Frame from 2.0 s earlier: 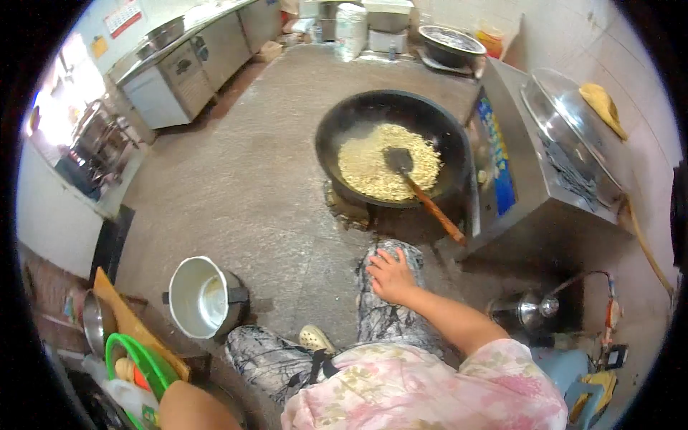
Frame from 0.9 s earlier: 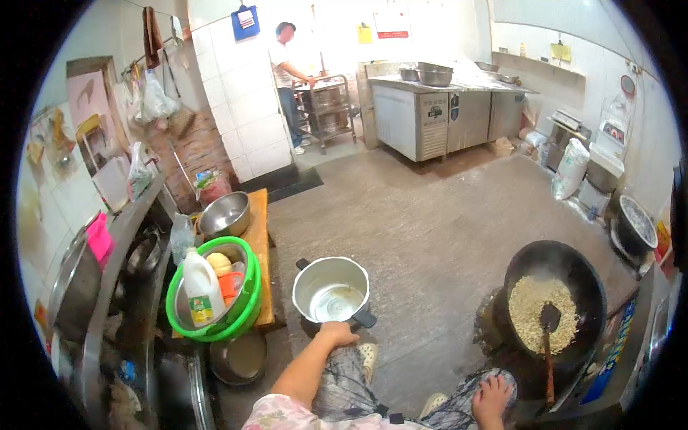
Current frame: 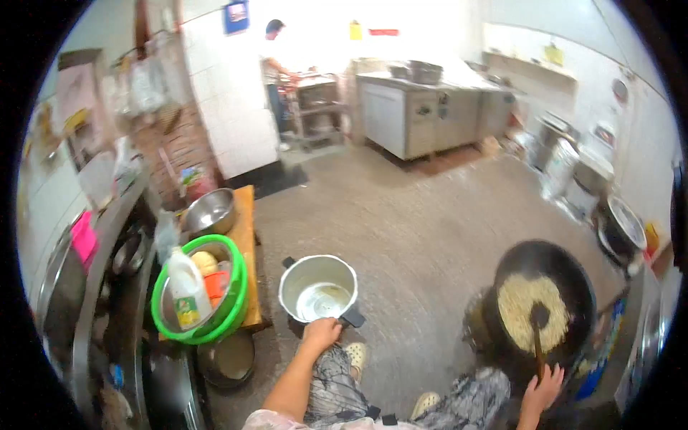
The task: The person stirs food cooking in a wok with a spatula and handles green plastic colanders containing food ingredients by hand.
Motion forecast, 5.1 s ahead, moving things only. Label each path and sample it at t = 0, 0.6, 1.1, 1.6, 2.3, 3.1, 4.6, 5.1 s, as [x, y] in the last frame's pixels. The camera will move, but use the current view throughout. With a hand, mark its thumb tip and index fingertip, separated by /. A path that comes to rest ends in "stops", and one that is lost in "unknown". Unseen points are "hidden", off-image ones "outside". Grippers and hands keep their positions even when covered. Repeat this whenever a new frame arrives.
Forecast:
wooden-handled metal spatula: [537, 344] [551, 348] [578, 319] [534, 324] [551, 344] [541, 355] [543, 349] [543, 349]
left hand: [338, 326]/[335, 324] [342, 333]/[339, 328] [337, 343]/[336, 339] [347, 335]/[345, 332] [351, 339]/[348, 337] [341, 339]/[338, 336] [360, 345]/[354, 343] unknown
right hand: [536, 379]/[549, 368] [572, 362]/[573, 363] [618, 272]/[625, 277] [522, 351]/[530, 349] [519, 388]/[522, 390] [521, 383]/[515, 381] [461, 384]/[463, 379] unknown

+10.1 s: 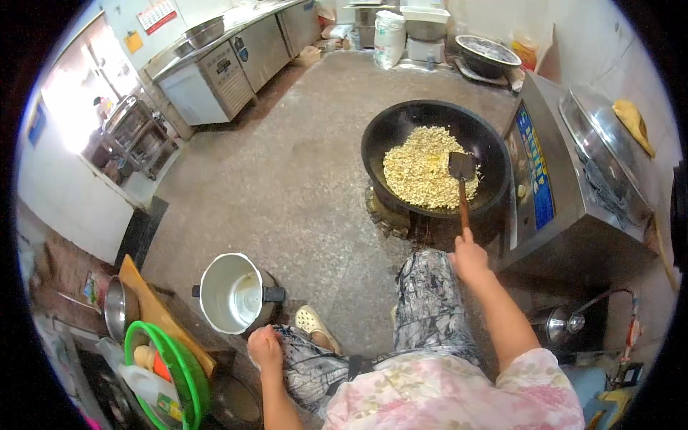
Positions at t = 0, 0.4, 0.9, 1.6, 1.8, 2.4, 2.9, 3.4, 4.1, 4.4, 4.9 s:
wooden-handled metal spatula: [463, 201] [484, 196] [482, 171] [425, 192] [429, 187] [471, 201] [501, 172] [456, 176] [448, 202] [459, 211] [485, 189]
left hand: [267, 328]/[274, 334] [263, 327]/[272, 333] [264, 327]/[271, 335] [264, 324]/[269, 333] [263, 325]/[268, 335] [266, 327]/[268, 336] [264, 328]/[267, 337] [264, 325]/[268, 334] [275, 325]/[274, 334] [276, 327]/[274, 337] [280, 347]/[272, 343]
right hand: [455, 252]/[464, 237] [522, 203]/[524, 202] [529, 115]/[533, 123] [437, 221]/[435, 224] [434, 223]/[437, 226] [505, 237]/[507, 229] [518, 111]/[523, 111] [467, 208]/[468, 203] [458, 255]/[455, 254] [458, 263]/[458, 269] [488, 204]/[483, 204]

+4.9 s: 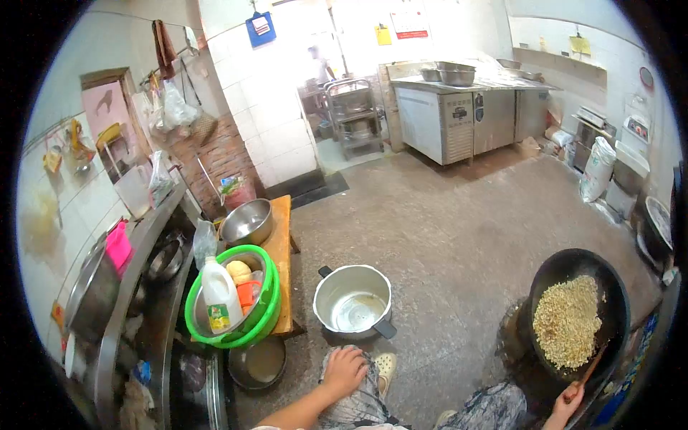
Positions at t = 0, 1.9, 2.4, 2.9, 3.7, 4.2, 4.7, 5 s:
wooden-handled metal spatula: [590, 369] hidden [571, 362] stops

